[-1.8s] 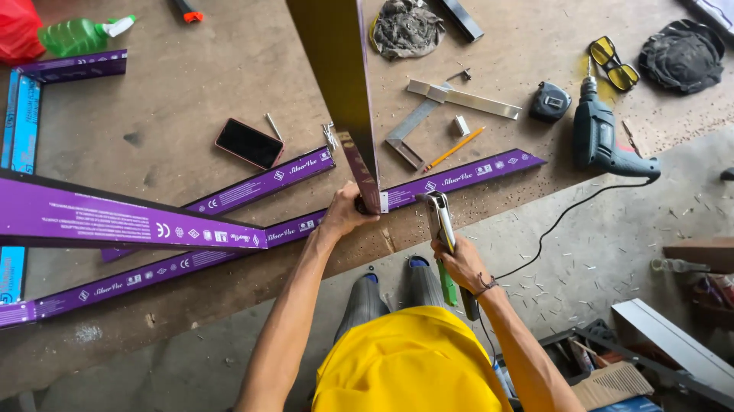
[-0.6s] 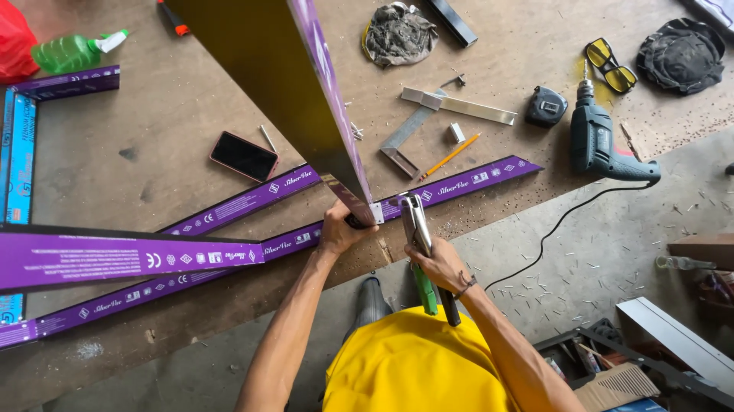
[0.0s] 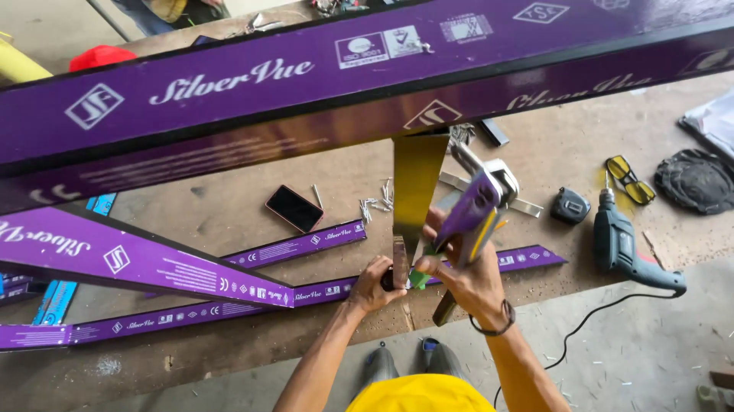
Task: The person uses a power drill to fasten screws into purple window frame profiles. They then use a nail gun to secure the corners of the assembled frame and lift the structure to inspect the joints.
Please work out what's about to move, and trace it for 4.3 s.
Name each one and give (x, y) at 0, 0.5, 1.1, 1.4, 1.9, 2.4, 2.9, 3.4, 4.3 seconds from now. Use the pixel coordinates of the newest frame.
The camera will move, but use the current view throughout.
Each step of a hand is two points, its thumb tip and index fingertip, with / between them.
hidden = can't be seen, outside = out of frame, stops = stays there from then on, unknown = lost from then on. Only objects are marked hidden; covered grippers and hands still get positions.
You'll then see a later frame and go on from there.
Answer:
hand rivet gun with green and black handles: (464, 229) (462, 214) (473, 309) (452, 314) (448, 308) (456, 303) (447, 309) (441, 314) (449, 308)
purple aluminium window frame: (183, 270) (184, 257) (231, 283) (231, 287) (235, 285) (232, 286) (235, 282) stops
right hand: (404, 256)/(427, 242) (407, 250)/(428, 229) (452, 302)/(462, 320) (432, 302)/(442, 321) (427, 298)/(437, 315) (434, 301)/(445, 312) (423, 302)/(434, 321) (417, 312)/(436, 320) (433, 309)/(435, 302)

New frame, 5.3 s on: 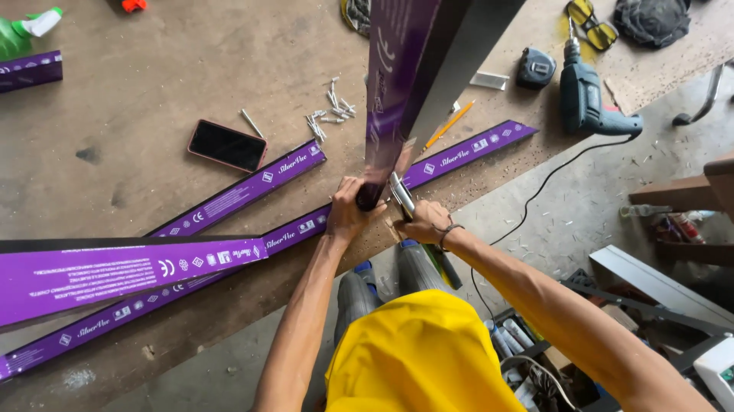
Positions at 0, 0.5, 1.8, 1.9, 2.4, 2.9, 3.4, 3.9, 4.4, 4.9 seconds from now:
hand rivet gun with green and black handles: (419, 225) (434, 225) (417, 229) (421, 228) (419, 233) (417, 230) (434, 230) (440, 217) (570, 270) (454, 175)
purple aluminium window frame: (183, 260) (174, 259) (185, 260) (187, 259) (188, 259) (198, 263) (197, 264) (208, 265) (225, 259) (201, 270)
left hand: (384, 206)/(369, 187) (383, 207)/(369, 186) (383, 208)/(368, 188) (384, 207)/(369, 188) (382, 207)/(368, 187) (387, 205)/(372, 188) (386, 207)/(370, 188) (386, 206)/(370, 188) (387, 207)/(373, 186) (364, 220)/(362, 185)
right hand: (395, 226)/(414, 223) (416, 226)/(409, 219) (395, 230)/(411, 233) (404, 236)/(418, 234) (394, 230)/(408, 233) (402, 231)/(406, 230) (420, 252)/(414, 238) (412, 211)/(426, 218) (556, 275)/(568, 284) (447, 168)/(450, 171)

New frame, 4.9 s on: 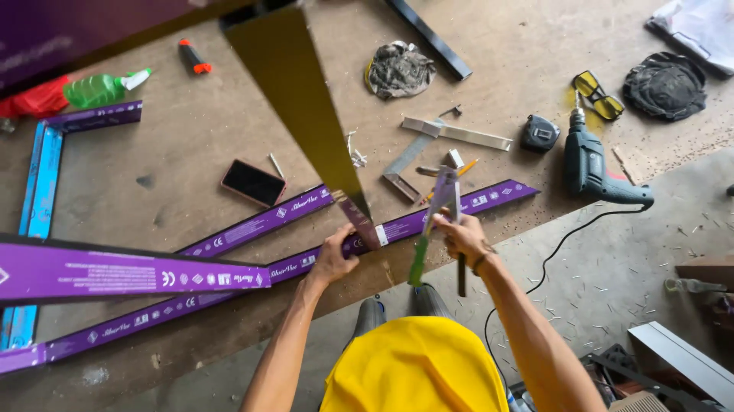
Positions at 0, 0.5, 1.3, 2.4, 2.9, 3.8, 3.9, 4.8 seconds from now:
hand rivet gun with green and black handles: (443, 223) (431, 223) (439, 220) (452, 247) (447, 251) (424, 283) (421, 284) (399, 290)
purple aluminium window frame: (178, 276) (318, 181) (318, 181) (318, 181) (318, 181) (187, 281) (184, 276) (194, 275)
small silver blind rivet: hidden hidden (419, 155) (432, 178) (415, 182) hidden hidden hidden
left hand: (357, 257)/(359, 225) (351, 130)/(351, 121) (416, 149)/(417, 144) (427, 181)/(432, 173) (410, 179)/(424, 162) (378, 251)/(369, 233) stops
right hand: (436, 216)/(440, 220) (424, 214)/(430, 223) (442, 201)/(444, 221) (442, 261)/(437, 258) (434, 252)/(431, 254) (407, 263)/(418, 288) (403, 263)/(416, 289) (378, 292)/(393, 297)

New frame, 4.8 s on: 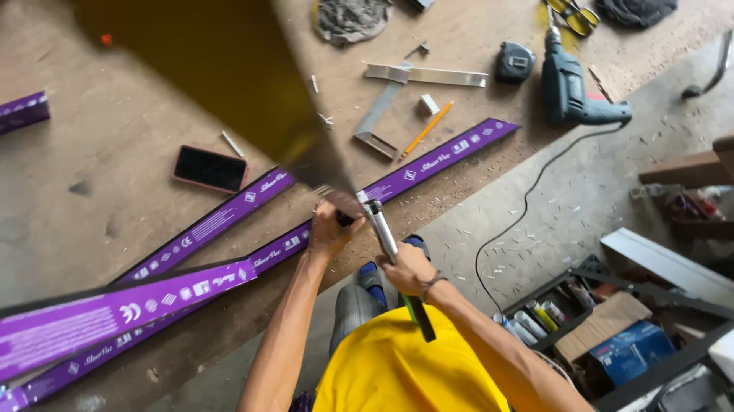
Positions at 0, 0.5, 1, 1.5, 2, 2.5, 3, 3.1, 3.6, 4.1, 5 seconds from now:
hand rivet gun with green and black handles: (395, 259) (388, 258) (409, 249) (405, 249) (409, 247) (408, 237) (416, 239) (410, 240) (399, 241) (405, 243) (517, 250)
purple aluminium window frame: (166, 299) (194, 284) (180, 295) (163, 299) (161, 300) (160, 297) (162, 296) (164, 299) (163, 299) (161, 291) (168, 293)
left hand: (366, 218)/(351, 207) (358, 217)/(343, 215) (382, 208)/(349, 208) (364, 218)/(350, 198) (362, 216)/(349, 197) (359, 218)/(348, 201) (360, 218)/(347, 203) stops
right hand: (373, 265)/(389, 266) (386, 266)/(394, 254) (392, 251)/(404, 244) (386, 255)/(405, 256) (384, 254)/(401, 264) (394, 253)/(411, 251) (395, 243)/(409, 245) (380, 247)/(405, 254) (385, 252)/(396, 248) (391, 255)/(405, 251) (501, 259)/(517, 260)

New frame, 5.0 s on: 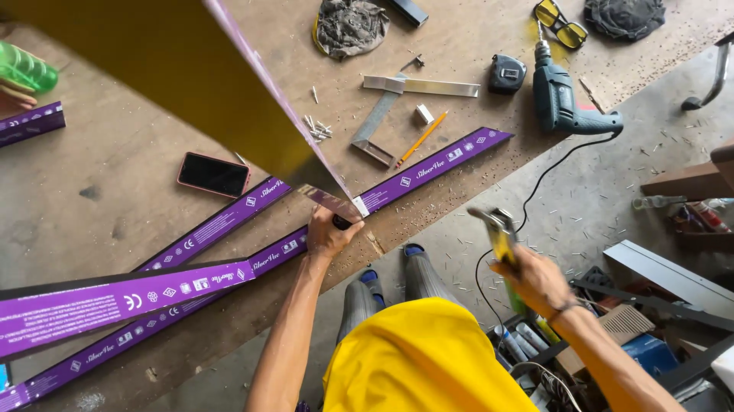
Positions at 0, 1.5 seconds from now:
hand rivet gun with green and black handles: (510, 257) (352, 173)
purple aluminium window frame: (166, 290) outside
right hand: (494, 266)/(511, 268) (183, 41)/outside

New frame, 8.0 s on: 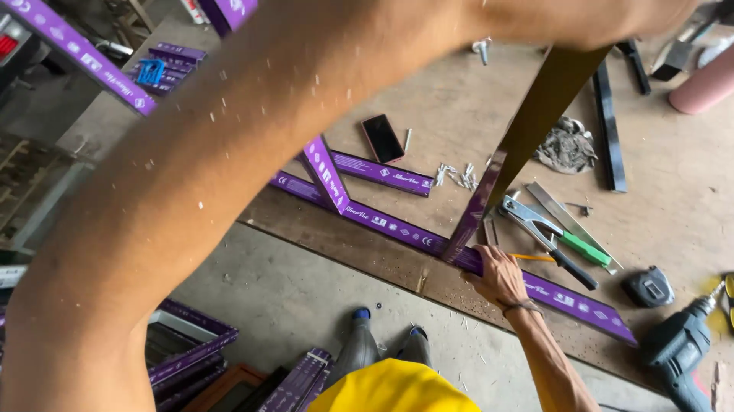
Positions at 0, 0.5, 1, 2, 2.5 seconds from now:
purple aluminium window frame: (319, 162) (240, 116) (126, 80) (60, 98) outside
right hand: (466, 282)/(475, 249) (461, 291)/(469, 243) (428, 289)/(440, 220) unknown

